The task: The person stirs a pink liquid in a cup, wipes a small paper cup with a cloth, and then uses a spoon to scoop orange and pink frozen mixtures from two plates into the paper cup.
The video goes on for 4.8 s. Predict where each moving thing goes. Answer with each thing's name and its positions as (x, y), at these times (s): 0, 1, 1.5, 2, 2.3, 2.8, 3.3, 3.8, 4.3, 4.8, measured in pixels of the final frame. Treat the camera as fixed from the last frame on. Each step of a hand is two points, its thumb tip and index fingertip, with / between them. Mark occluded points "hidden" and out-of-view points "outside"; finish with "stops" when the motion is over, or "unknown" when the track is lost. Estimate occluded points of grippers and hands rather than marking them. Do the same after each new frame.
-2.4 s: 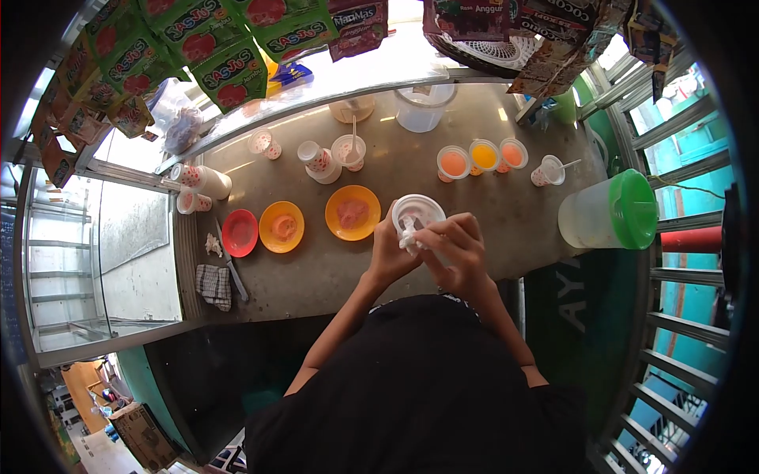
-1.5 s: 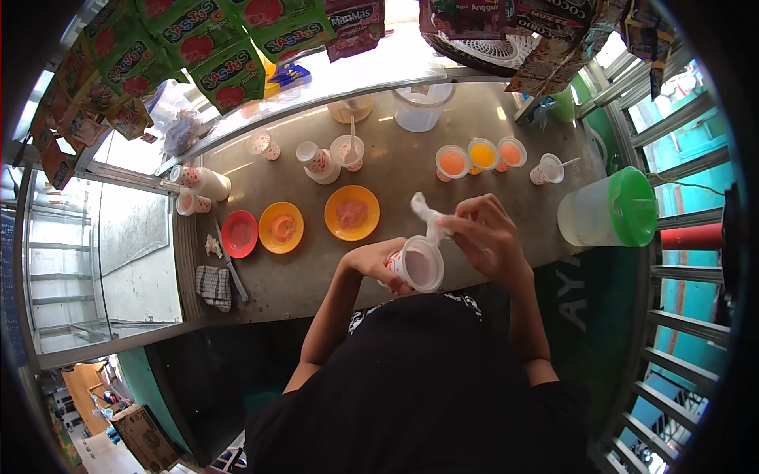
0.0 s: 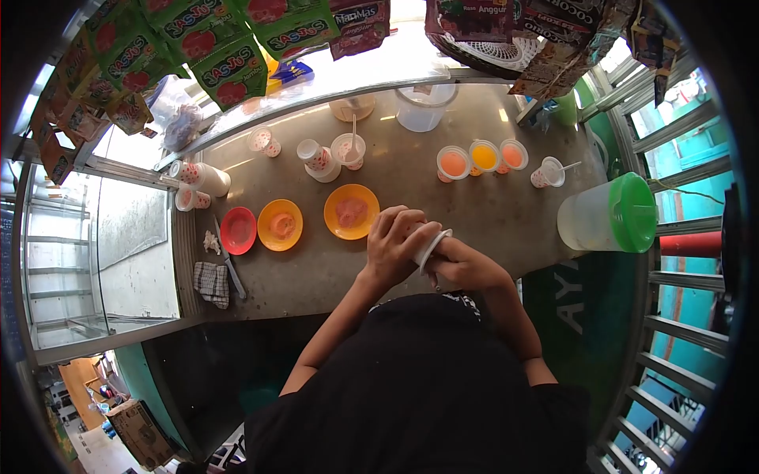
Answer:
white cup with red polka dots: (420, 243) (444, 209) (385, 221) (405, 235) (382, 220) (386, 211) (392, 219) (402, 232) (415, 216) (403, 235)
left hand: (428, 243)/(434, 224) (416, 242)/(395, 186) (372, 197)/(376, 181) (402, 232)/(397, 194) (367, 214)/(366, 180) (358, 189)/(382, 176) (380, 192)/(388, 186) (401, 220)/(391, 190) (396, 210)/(390, 174) (402, 216)/(394, 198)
right hand: (425, 268)/(411, 265) (443, 236)/(431, 206) (420, 263)/(398, 245) (447, 266)/(409, 229) (455, 268)/(406, 229) (424, 243)/(426, 229) (396, 257)/(391, 246) (421, 226)/(411, 223) (419, 241)/(408, 219) (410, 264)/(400, 228)

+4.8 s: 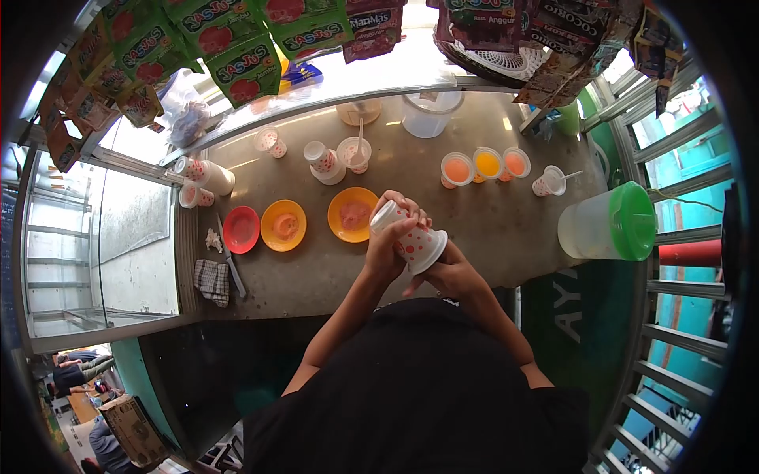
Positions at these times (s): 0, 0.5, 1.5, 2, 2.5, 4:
white cup with red polka dots: (408, 237) (384, 223) (392, 224) (412, 239) (416, 240) (413, 263)
crumpled white tissue: hidden (409, 257) (443, 221) (435, 221) (427, 222) (422, 229)
left hand: (408, 219)/(399, 201) (374, 206)/(371, 190) (355, 197)/(374, 191) (389, 197)/(422, 202) (433, 261)/(412, 193) (409, 232)/(436, 229)
right hand: (413, 266)/(405, 231) (442, 276)/(413, 245) (485, 275)/(453, 243) (416, 226)/(411, 207) (416, 249)/(412, 232) (408, 300)/(402, 239)

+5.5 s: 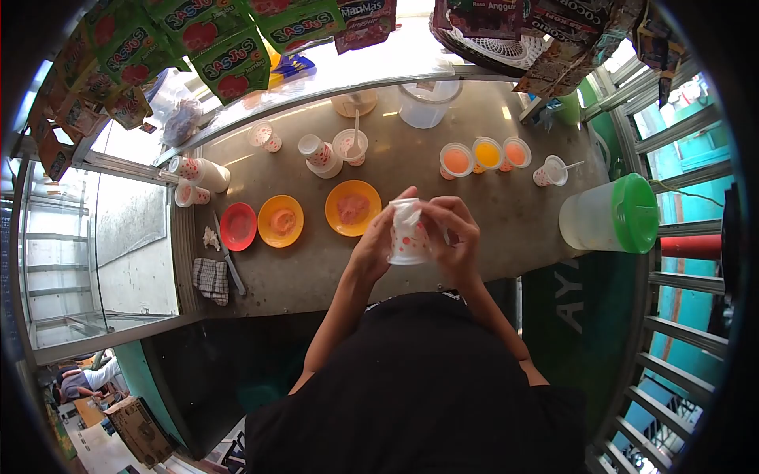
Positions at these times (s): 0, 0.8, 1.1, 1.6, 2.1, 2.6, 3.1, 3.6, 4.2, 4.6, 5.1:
white cup with red polka dots: (408, 233) (408, 232) (398, 220) (415, 237) (407, 239) (412, 237) (393, 243) (394, 246) (393, 235) (387, 228) (401, 226)
crumpled white tissue: (408, 218) (432, 226) (414, 235) (418, 226) (412, 233) (428, 200) (410, 254) (495, 193) (516, 206) (463, 231) hidden
left hand: (386, 201)/(412, 192) (396, 206)/(418, 197) (378, 197)/(401, 188) (439, 254)/(428, 213) (431, 251)/(426, 216) (398, 214)/(416, 202) (376, 218)/(407, 209) (385, 225)/(405, 214) (379, 209)/(399, 203) (366, 201)/(382, 200) (391, 201)/(400, 208)
right hand: (425, 221)/(428, 203) (447, 221)/(436, 205) (413, 250)/(413, 239) (439, 221)/(437, 207) (425, 238)/(418, 226) (435, 220)/(431, 208) (418, 267)/(417, 258) (500, 201)/(499, 194) (512, 214)/(511, 207) (470, 227)/(470, 220) (396, 260)/(392, 250)

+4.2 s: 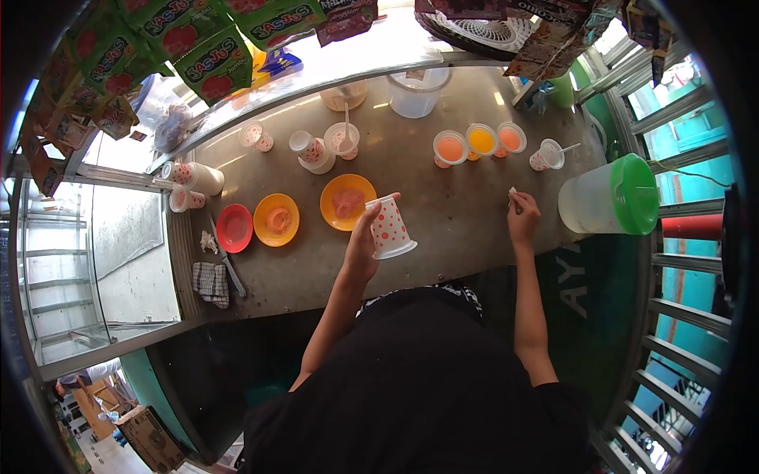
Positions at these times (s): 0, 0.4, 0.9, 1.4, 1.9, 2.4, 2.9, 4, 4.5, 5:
white cup with red polka dots: (389, 228) (383, 220) (397, 217) (367, 209) (388, 225) (324, 217) (305, 216) (379, 230) (279, 256) (261, 255)
crumpled white tissue: (514, 192) (461, 219) hidden hidden hidden (387, 259) (355, 258) stops
white plastic spoon: (346, 126) (346, 126) (346, 126) (346, 126) (346, 126) (346, 126) (346, 126) (346, 126) (341, 123) (308, 141)
left hand: (373, 202)/(394, 195) (360, 194)/(377, 192) (385, 193)/(395, 199) (361, 188)/(367, 188) (380, 208)/(377, 188) (291, 214)/(310, 197) (291, 230)/(293, 209) (374, 232)/(378, 212) (276, 246)/(280, 240) (268, 244)/(267, 239)
right hand: (510, 200)/(509, 193) (468, 216)/(467, 208) (393, 252)/(389, 242) (388, 255)/(374, 243) (392, 246)/(382, 231) (390, 263)/(381, 252) (379, 264)/(370, 252) (438, 173)/(432, 170) (337, 123)/(350, 115) (329, 137)/(327, 132)

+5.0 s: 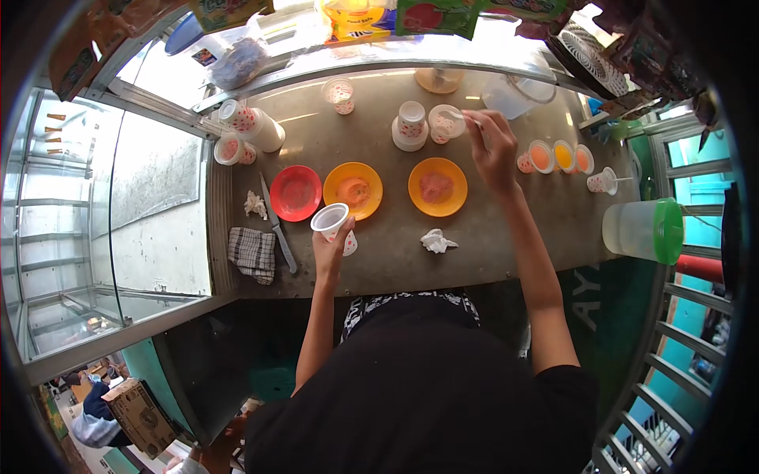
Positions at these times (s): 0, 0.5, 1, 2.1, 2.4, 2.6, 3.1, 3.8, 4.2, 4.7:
white cup with red polka dots: (336, 229) (336, 222) (364, 236) (349, 227) (350, 225) (354, 221) (353, 216) (358, 213) stops
white plastic spoon: (464, 117) (406, 163) (399, 176) (390, 181) (401, 174) (400, 169) (382, 169) (381, 171) (380, 180) (381, 182)
yellow plate with orange mixture: (352, 191) (352, 191) (374, 200) stops
left hand: (350, 217)/(343, 211) (349, 209)/(342, 206) (382, 232)/(372, 227) (366, 223)/(346, 202) (367, 223)/(347, 199) (372, 225)/(349, 193) (371, 218)/(354, 192) (375, 217)/(358, 192) (376, 218)/(362, 192) unknown
right hand: (467, 119)/(465, 114) (440, 158)/(435, 155) (412, 173)/(413, 172) (414, 175)/(409, 178) (427, 167)/(421, 171) (422, 162)/(417, 166) (390, 159)/(391, 163) (381, 161)/(385, 164) (380, 168)/(382, 168) (381, 170)/(385, 170)

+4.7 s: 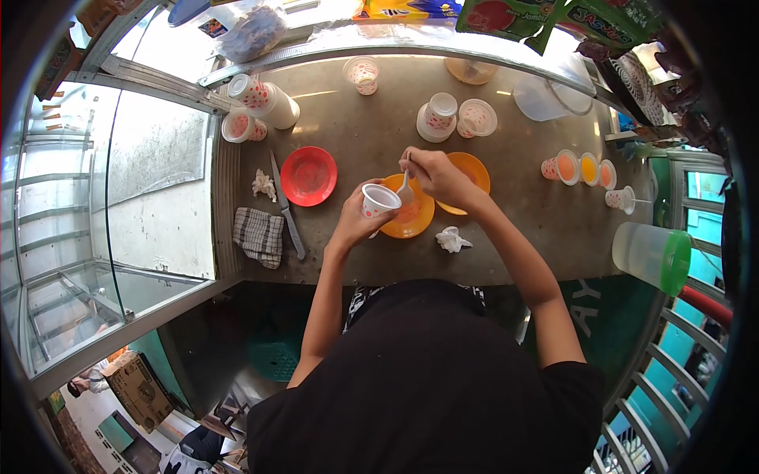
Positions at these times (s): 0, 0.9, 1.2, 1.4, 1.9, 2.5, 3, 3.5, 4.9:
white plastic spoon: (406, 180) (409, 193) (419, 171) (416, 182) (407, 179) (409, 189) (427, 194) (430, 199) (423, 216)
right hand: (404, 164)/(409, 164) (409, 170)/(413, 170) (419, 156)/(424, 159) (415, 163)/(419, 164) (405, 170)/(408, 168) (401, 176)/(405, 172) (429, 177)/(434, 180) (439, 182)/(439, 185) (445, 206)/(441, 209)

